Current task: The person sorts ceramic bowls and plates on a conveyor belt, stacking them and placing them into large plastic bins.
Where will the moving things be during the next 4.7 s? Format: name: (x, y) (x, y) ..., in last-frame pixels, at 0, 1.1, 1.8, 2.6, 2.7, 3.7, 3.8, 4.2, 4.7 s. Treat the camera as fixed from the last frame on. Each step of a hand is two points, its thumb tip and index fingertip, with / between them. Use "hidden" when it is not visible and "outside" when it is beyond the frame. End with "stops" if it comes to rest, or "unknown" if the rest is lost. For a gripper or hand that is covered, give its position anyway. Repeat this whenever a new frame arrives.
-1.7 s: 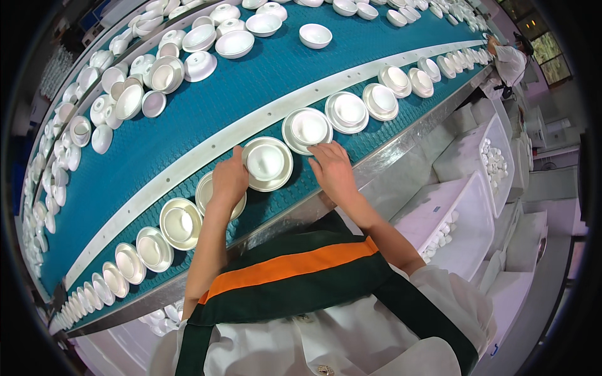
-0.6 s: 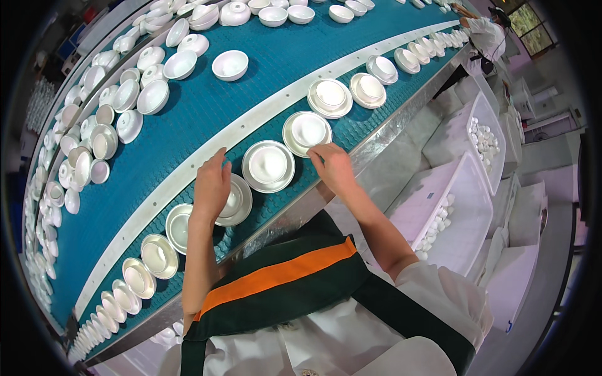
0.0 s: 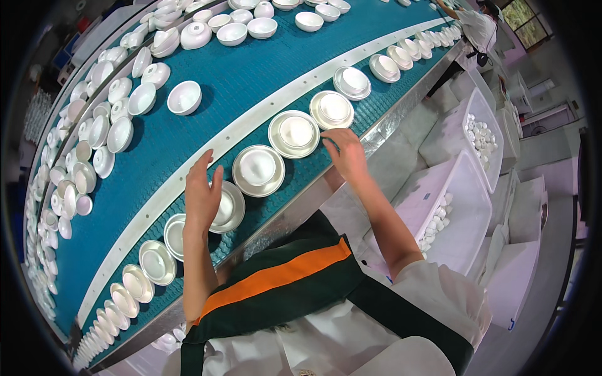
left hand: (221, 167)/(213, 151) (312, 96)/(307, 86) (361, 68)/(353, 57) (396, 58)/(391, 52) (395, 60)/(390, 54) (404, 48)/(400, 44) (410, 42)/(405, 36) (411, 47)/(406, 47) (418, 47)/(415, 45)
right hand: (327, 143)/(326, 135) (382, 91)/(380, 87) (415, 70)/(413, 63) (419, 69)/(416, 60) (420, 69)/(417, 60) (433, 53)/(432, 50) (434, 56)/(432, 52) (441, 47)/(439, 43) (443, 52)/(440, 48)

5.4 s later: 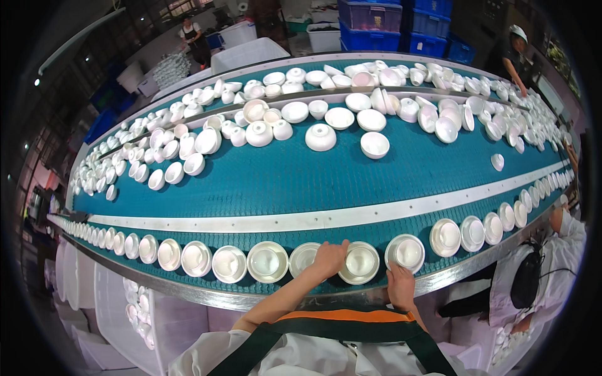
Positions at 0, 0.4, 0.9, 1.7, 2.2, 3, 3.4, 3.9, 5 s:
white bowl and plate set: (471, 233) (471, 233) (471, 233) (467, 230) (461, 231) (456, 230) (456, 230) (456, 230) hidden
left hand: (342, 254)/(343, 249) (374, 241)/(374, 231) (379, 244)/(377, 238) (411, 231)/(409, 223) (439, 230)/(437, 224) (458, 224)/(455, 221) (464, 211)/(459, 209) (475, 214)/(471, 213) (501, 195)/(498, 191)
right hand: (393, 273)/(392, 264) (427, 253)/(430, 244) (438, 255)/(437, 249) (465, 245)/(463, 239) (473, 242)/(474, 231) (490, 232)/(491, 225) (490, 233)/(489, 227) (502, 226)/(502, 218) (520, 208)/(520, 204)

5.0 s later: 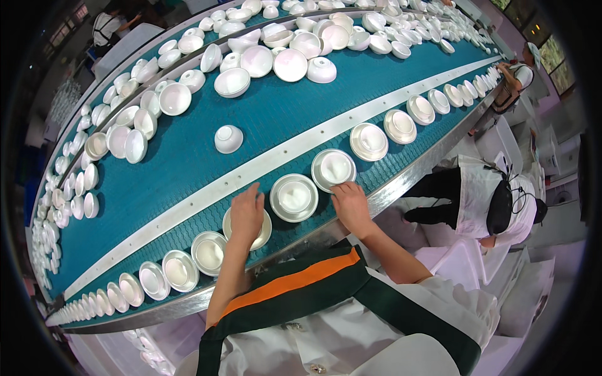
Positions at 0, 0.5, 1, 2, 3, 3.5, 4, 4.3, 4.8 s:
left hand: (261, 197)/(257, 188) (292, 181)/(286, 170) (311, 171)/(306, 172) (365, 136)/(360, 132) (388, 133)/(383, 127) (410, 120)/(407, 114) (408, 113)/(403, 110) (425, 110)/(421, 107) (421, 108)/(414, 105)
right hand: (336, 198)/(335, 191) (364, 166)/(362, 158) (378, 162)/(376, 158) (413, 131)/(414, 123) (428, 130)/(426, 123) (436, 114)/(436, 107) (450, 109)/(449, 106) (445, 112)/(446, 106) (455, 109)/(453, 107)

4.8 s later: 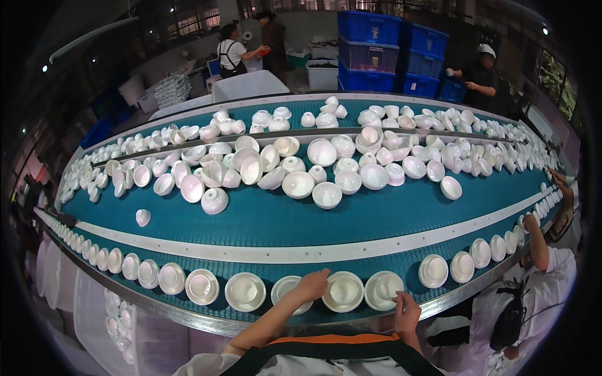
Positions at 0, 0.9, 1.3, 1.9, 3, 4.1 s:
left hand: (327, 281)/(328, 273) (391, 275)/(388, 271) (410, 263)/(410, 257) (425, 258)/(424, 250) (443, 252)/(441, 249) (463, 244)/(461, 241)
right hand: (398, 298)/(398, 294) (436, 277)/(440, 266) (451, 268)/(454, 257) (457, 257)/(458, 248) (473, 251)/(473, 245) (488, 242)/(487, 238)

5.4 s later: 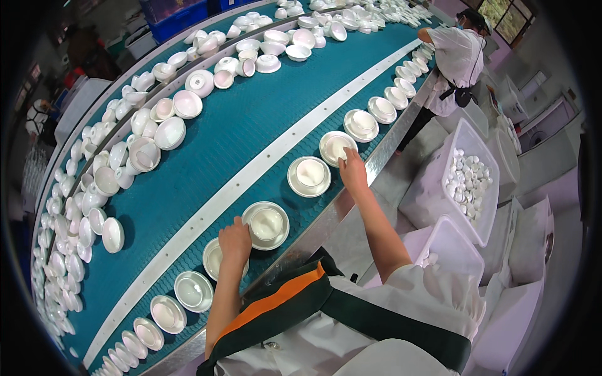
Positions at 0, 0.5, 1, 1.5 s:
left hand: (246, 227)/(241, 227) (269, 203)/(263, 201) (280, 190)/(268, 187) (287, 195)/(266, 186)
right hand: (342, 157)/(346, 147) (322, 134)/(323, 124) (289, 158)/(284, 144) (292, 175)/(288, 169)

